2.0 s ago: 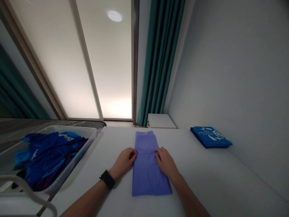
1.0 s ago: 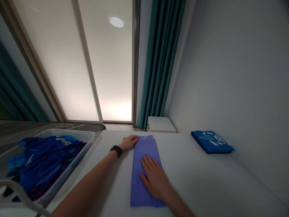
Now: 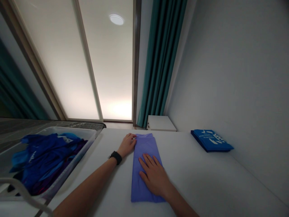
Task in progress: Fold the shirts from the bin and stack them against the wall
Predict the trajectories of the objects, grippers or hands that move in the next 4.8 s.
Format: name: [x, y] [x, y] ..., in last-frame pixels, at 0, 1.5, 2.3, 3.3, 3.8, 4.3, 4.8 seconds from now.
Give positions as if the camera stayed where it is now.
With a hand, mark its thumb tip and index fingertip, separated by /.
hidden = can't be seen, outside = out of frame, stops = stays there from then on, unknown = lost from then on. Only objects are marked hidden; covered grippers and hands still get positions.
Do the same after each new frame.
left hand: [136, 140]/[138, 138] [136, 133]/[136, 136] [139, 135]/[142, 132] [137, 168]/[142, 169] [138, 210]/[144, 192] [139, 193]/[142, 192] [132, 183]/[141, 171]
right hand: [140, 172]/[139, 159] [153, 135]/[153, 137] [148, 138]/[146, 133] [148, 172]/[146, 174] [145, 201]/[145, 196] [149, 193]/[145, 188] [151, 177]/[150, 177]

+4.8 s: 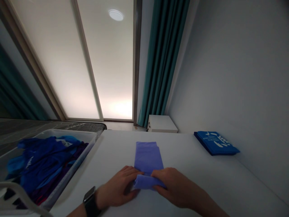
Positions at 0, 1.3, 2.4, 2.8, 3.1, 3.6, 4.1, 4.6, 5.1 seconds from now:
purple shirt with white lettering: [149, 166] [150, 172] [151, 172] [151, 171] [151, 171] [151, 171] [150, 170] [151, 164] [151, 154]
left hand: [135, 192]/[145, 179] [137, 181]/[139, 178] [141, 148]/[139, 155] [139, 149]/[140, 154] [137, 153]/[141, 154] [137, 152]/[138, 154] [136, 152]/[137, 154] [133, 153]/[134, 155] [131, 156]/[132, 157]
right hand: [156, 187]/[155, 186] [145, 151]/[148, 156] [153, 149]/[154, 154] [152, 149]/[153, 154] [153, 148]/[154, 153] [154, 148]/[155, 152] [154, 148]/[154, 149] [139, 179]/[137, 161] [143, 170]/[138, 156]

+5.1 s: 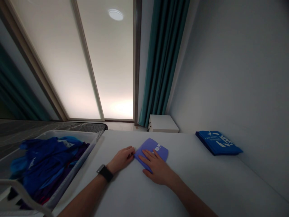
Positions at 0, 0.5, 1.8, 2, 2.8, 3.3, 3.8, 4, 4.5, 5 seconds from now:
purple shirt with white lettering: [152, 154] [151, 153] [153, 153] [152, 154] [152, 153] [151, 154] [143, 163] [142, 162] stops
left hand: [132, 156]/[133, 157] [131, 155]/[133, 156] [140, 169]/[140, 172] [137, 160]/[137, 162] [142, 137]/[143, 141] [142, 138]/[143, 141] [142, 150]/[143, 146] [144, 149]/[146, 146] [148, 146]/[147, 145] [148, 147]/[146, 146]
right hand: [144, 170]/[139, 156] [148, 170]/[141, 156] [159, 159]/[156, 158] [159, 160]/[155, 157] [162, 153]/[158, 148] [162, 155]/[160, 153] [149, 173]/[149, 184] [158, 160]/[158, 166] [151, 169]/[154, 177] [151, 170]/[152, 177]

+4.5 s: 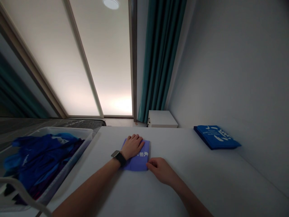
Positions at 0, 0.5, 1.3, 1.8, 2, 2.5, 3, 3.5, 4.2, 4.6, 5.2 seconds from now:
purple shirt with white lettering: [138, 156] [138, 156] [133, 153] [132, 150] [131, 150] [131, 149] [131, 148] [131, 148] [131, 148] [134, 147] [140, 155]
left hand: [144, 142]/[143, 141] [144, 142]/[143, 141] [145, 170]/[150, 153] [120, 166]/[125, 154] [119, 166]/[124, 156] [115, 166]/[118, 165] [117, 162]/[120, 158] [116, 162]/[120, 159] [116, 158]/[118, 159] [118, 144]/[121, 137] [128, 177]/[132, 175]
right hand: [147, 164]/[149, 172] [147, 165]/[148, 172] [156, 155]/[150, 148] [148, 156]/[145, 152] [145, 157]/[143, 152] [147, 156]/[145, 154] [146, 158]/[143, 153] [145, 155]/[142, 152] [148, 157]/[144, 156] [153, 150]/[148, 149] [155, 149]/[153, 147]

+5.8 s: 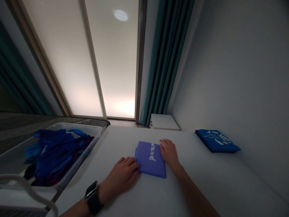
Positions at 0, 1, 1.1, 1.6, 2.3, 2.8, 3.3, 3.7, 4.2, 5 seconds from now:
left hand: [136, 170]/[139, 169] [148, 160]/[151, 147] [149, 163]/[151, 149] [148, 163]/[147, 148] [141, 157]/[144, 146] [141, 160]/[145, 148] [139, 159]/[140, 147] [140, 157]/[141, 144] [143, 165]/[142, 148] [140, 162]/[141, 145]
right hand: [161, 144]/[159, 142] [155, 150]/[154, 142] [159, 149]/[158, 141] [160, 149]/[161, 142] [144, 158]/[147, 146] [150, 156]/[150, 146] [159, 150]/[160, 143] [154, 153]/[153, 143] [158, 152]/[159, 143] [154, 144]/[156, 148]

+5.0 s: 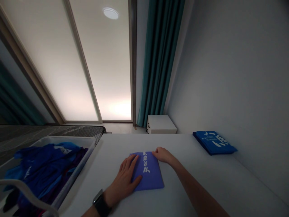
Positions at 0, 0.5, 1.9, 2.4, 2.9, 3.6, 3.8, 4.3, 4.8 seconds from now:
purple shirt with white lettering: [146, 170] [145, 169] [204, 172] [220, 170] [216, 140] stops
left hand: [138, 175]/[139, 156] [136, 162]/[136, 149] [196, 157]/[194, 157] [210, 154]/[208, 155] [208, 132]/[209, 131] [206, 134]/[206, 133] [207, 132]/[206, 131] [206, 131]/[205, 129] [202, 132]/[200, 128]
right hand: [153, 152]/[155, 155] [153, 149]/[153, 152] [212, 153]/[206, 156] [227, 160]/[220, 158] [221, 132]/[221, 130] [235, 149]/[231, 147] [239, 146]/[234, 144] [236, 149]/[231, 145] [238, 152]/[234, 147]

